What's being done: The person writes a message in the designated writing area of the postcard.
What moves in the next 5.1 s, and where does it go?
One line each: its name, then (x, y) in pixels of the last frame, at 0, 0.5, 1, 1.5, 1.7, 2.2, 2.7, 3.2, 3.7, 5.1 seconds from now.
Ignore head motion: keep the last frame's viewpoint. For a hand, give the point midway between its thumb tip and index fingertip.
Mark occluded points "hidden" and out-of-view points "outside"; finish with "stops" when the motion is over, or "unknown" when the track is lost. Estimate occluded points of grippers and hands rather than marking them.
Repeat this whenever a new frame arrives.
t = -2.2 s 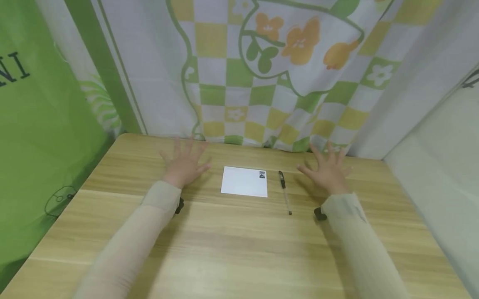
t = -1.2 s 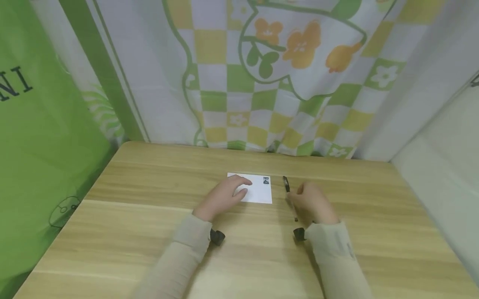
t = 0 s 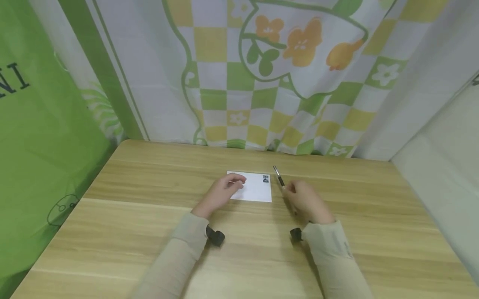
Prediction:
clear pen with black grip: (284, 187) (270, 194) (266, 193) (265, 192) (265, 191) (263, 186) (262, 180) (267, 178) (268, 183) (275, 186)
pen cap with black clip: (276, 171) (255, 179) (248, 179) (247, 179) (245, 180) (242, 176) (241, 175) (242, 175) (243, 178) (242, 179)
left hand: (247, 181) (249, 180) (248, 178) (247, 178) (247, 178) (242, 174) (240, 173) (241, 174) (243, 176) (236, 175)
right hand: (287, 193) (274, 197) (270, 195) (269, 193) (268, 193) (267, 190) (267, 181) (269, 178) (263, 181) (267, 181)

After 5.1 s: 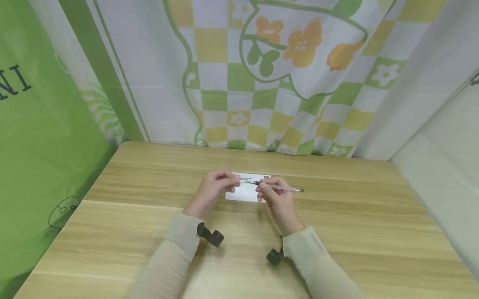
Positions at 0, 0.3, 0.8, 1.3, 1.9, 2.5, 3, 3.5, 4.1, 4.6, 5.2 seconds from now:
clear pen with black grip: (276, 186) (296, 177) (291, 180) (283, 183) stops
pen cap with black clip: (243, 179) (212, 160) (213, 162) (205, 168) (201, 173) (200, 176) stops
left hand: (238, 176) (211, 161) (213, 164) (205, 172) (200, 179) (199, 181) (199, 180) (204, 171) (215, 168) (231, 180) (233, 184)
right hand: (268, 181) (287, 172) (282, 175) (273, 180) stops

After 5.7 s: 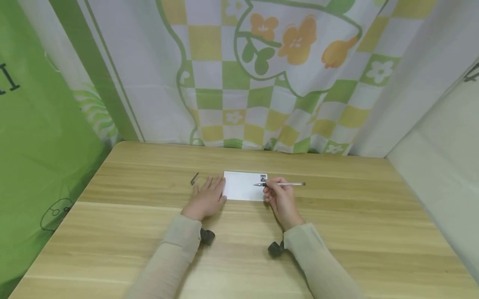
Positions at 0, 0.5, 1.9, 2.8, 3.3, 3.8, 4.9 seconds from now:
clear pen with black grip: (279, 184) (279, 183) (256, 168) (251, 168) (249, 169) (247, 170) (245, 171)
right hand: (271, 181) (268, 180) (247, 165) (243, 167) (241, 167) (241, 171) (239, 172)

